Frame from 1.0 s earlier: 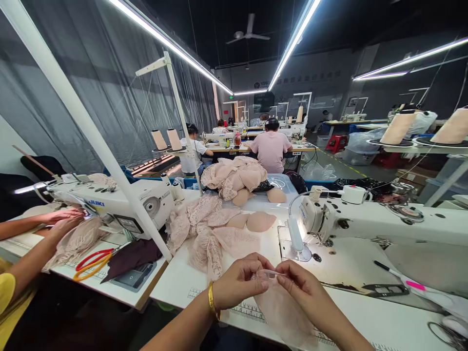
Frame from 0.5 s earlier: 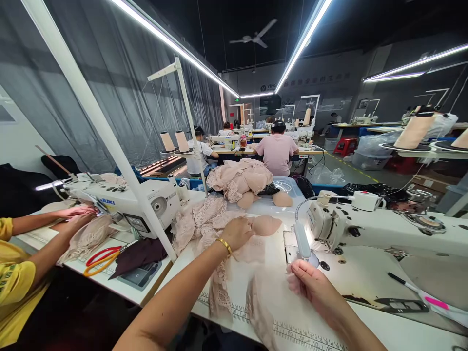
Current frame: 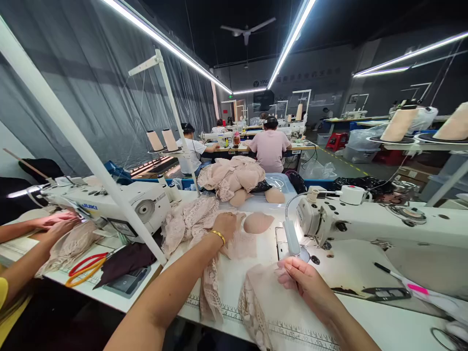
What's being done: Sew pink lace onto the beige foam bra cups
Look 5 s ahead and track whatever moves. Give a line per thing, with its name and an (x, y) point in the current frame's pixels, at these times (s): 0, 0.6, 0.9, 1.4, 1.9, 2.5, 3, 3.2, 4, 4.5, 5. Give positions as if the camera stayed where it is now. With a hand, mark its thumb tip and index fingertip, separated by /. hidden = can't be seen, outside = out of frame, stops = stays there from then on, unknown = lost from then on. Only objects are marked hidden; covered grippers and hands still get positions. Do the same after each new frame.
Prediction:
pink lace bra piece: (266, 306) (258, 312) (257, 332) (235, 243) (238, 243) (239, 241) (239, 241) (239, 241) (237, 237) stops
beige foam bra cup: (236, 222) (260, 283) (253, 310) (264, 256) (284, 259) (290, 255) (294, 256) (295, 254) (295, 256) stops
left hand: (240, 222)/(237, 217) (257, 268)/(257, 269) (278, 305)/(279, 280) (260, 269)/(256, 268) (281, 266)/(275, 266) (285, 263)/(281, 268) (288, 267)/(290, 266) (289, 267)/(291, 266) (291, 261)/(287, 260) (291, 258)/(289, 258) (289, 252)/(285, 251)
right hand: (284, 262)/(278, 267) (279, 267)/(278, 274) (279, 280)/(277, 287) (287, 271)/(276, 273) (306, 267)/(288, 266) (310, 274)/(294, 275) (312, 275)/(301, 282) (311, 273)/(299, 277) (308, 263)/(295, 258) (310, 263)/(300, 263) (309, 259)/(304, 266)

